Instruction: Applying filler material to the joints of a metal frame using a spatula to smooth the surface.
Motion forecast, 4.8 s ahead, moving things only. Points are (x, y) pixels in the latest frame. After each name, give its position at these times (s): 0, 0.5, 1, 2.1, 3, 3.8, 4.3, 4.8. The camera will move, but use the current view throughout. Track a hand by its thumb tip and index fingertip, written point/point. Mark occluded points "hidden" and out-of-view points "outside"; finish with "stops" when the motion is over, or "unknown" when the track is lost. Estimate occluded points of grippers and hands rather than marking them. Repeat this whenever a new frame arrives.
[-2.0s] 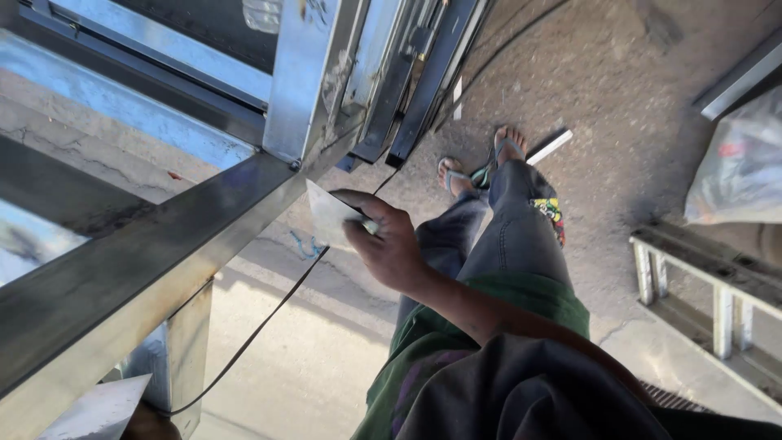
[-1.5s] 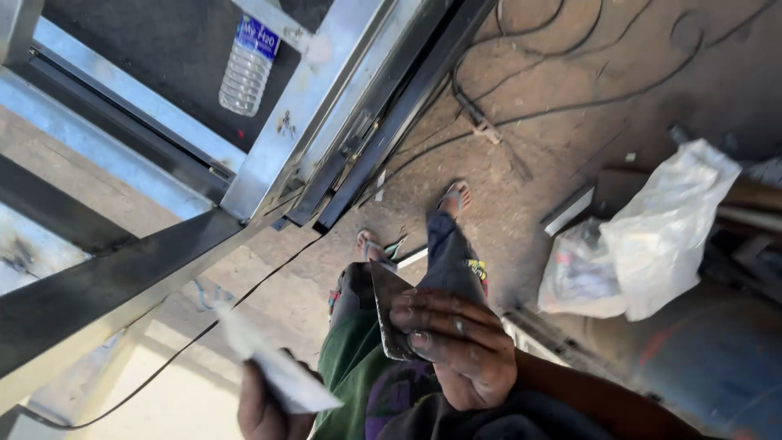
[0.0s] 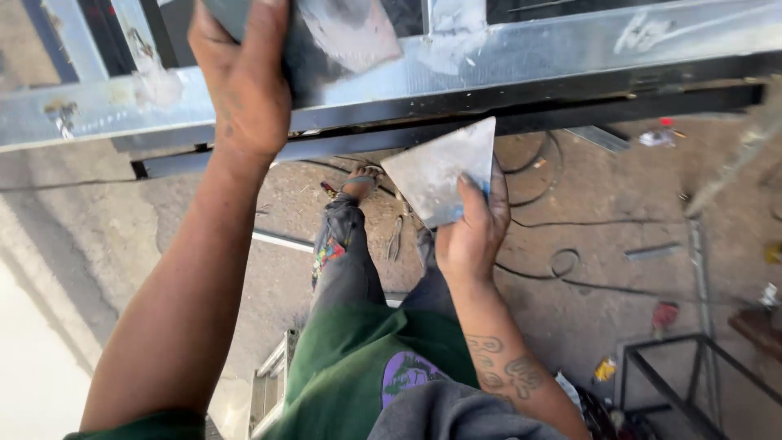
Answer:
large metal putty scraper with filler: (320, 31) hidden hidden (254, 12) outside outside (637, 392) outside
small metal putty spatula: (446, 171) (422, 135) (433, 146) (392, 136) (370, 144) (440, 182) outside outside
right hand: (462, 180)/(479, 149) (433, 146)/(460, 122) (429, 160)/(455, 141) (369, 147)/(409, 131) (348, 164)/(390, 144) (448, 210)/(461, 177) outside outside

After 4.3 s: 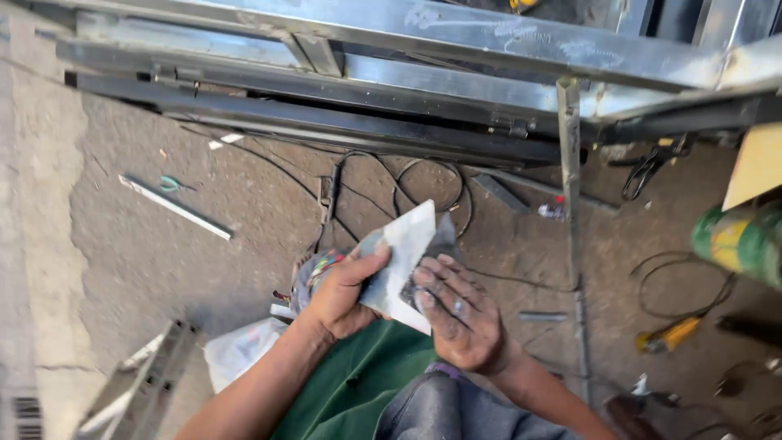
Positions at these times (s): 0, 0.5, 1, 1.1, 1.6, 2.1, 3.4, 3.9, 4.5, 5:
large metal putty scraper with filler: (397, 265) (440, 216) (417, 129) (412, 143) (512, 243) (492, 356) (400, 325) (421, 353) (515, 345) outside
small metal putty spatula: (435, 257) (506, 160) (469, 120) (467, 121) (726, 178) (522, 241) outside outside (602, 431) (579, 412)
left hand: (388, 255)/(401, 243) (426, 197)/(434, 160) (401, 128)/(400, 95) (391, 146)/(383, 114) (485, 276)/(443, 233) (467, 388)/(432, 329) (395, 338)/(398, 338) (417, 365)/(413, 367) (505, 360)/(490, 322) outside
right hand: (432, 314)/(419, 299) (519, 182)/(479, 181) (468, 156)/(450, 170) (469, 167)/(452, 183) (746, 180)/outside (578, 225)/(526, 276) outside outside outside (610, 407)/outside

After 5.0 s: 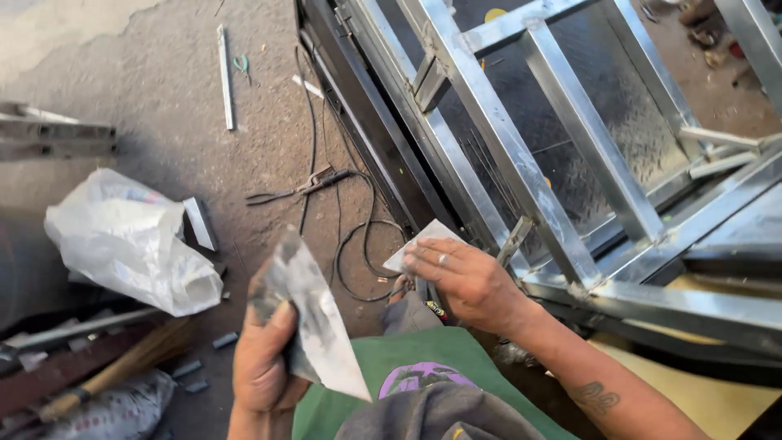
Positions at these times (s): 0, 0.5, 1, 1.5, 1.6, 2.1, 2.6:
large metal putty scraper with filler: (305, 318) (133, 368) (71, 187) outside outside outside outside
small metal putty spatula: (424, 251) (244, 286) (332, 201) outside outside outside outside
left hand: (293, 305)/(281, 264) (118, 359)/(131, 304) (39, 169)/(54, 140) outside outside outside outside
right hand: (437, 270)/(408, 260) (264, 327)/(220, 301) (345, 215)/(347, 186) outside outside outside outside

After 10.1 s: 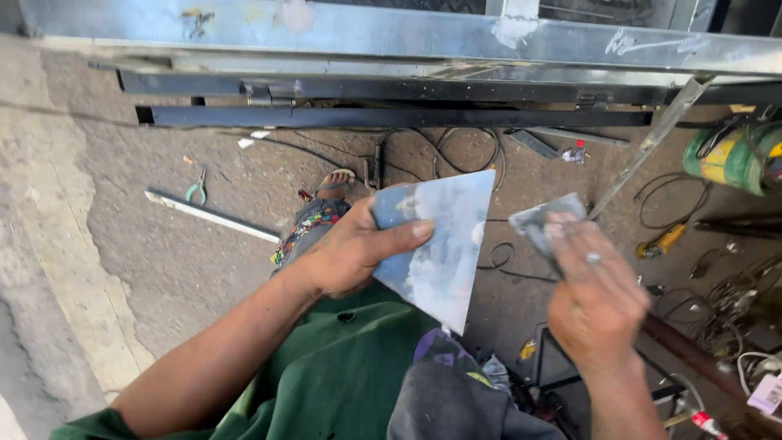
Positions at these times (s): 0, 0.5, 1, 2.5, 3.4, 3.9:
large metal putty scraper with filler: (434, 247) (568, 323) outside outside (676, 359) (749, 416)
small metal putty spatula: (550, 226) (618, 339) (684, 366) outside outside outside
left hand: (431, 237)/(432, 228) (562, 320)/(557, 293) outside/(643, 419) outside (675, 373)/(651, 345) (759, 411)/(743, 399)
right hand: (573, 255)/(533, 233) (629, 351)/(596, 355) (678, 385)/(686, 401) outside outside outside

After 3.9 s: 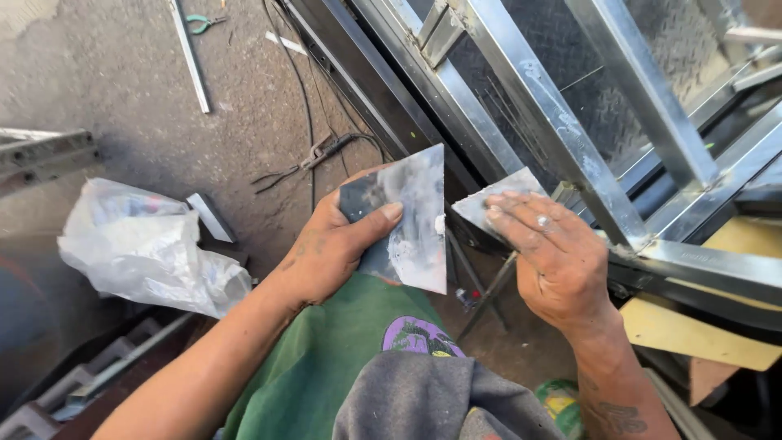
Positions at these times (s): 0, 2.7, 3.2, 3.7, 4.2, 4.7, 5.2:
large metal putty scraper with filler: (397, 222) hidden hidden (338, 206) (275, 207) (267, 218) (330, 222)
small metal putty spatula: (499, 205) hidden hidden (320, 182) (268, 153) (293, 183) (331, 158)
right hand: (516, 221)/(479, 209) (394, 40)/(403, 40) (404, 25)/(413, 16) (332, 170)/(318, 178) (274, 148)/(273, 161) (298, 209)/(307, 217) (345, 205)/(317, 202)

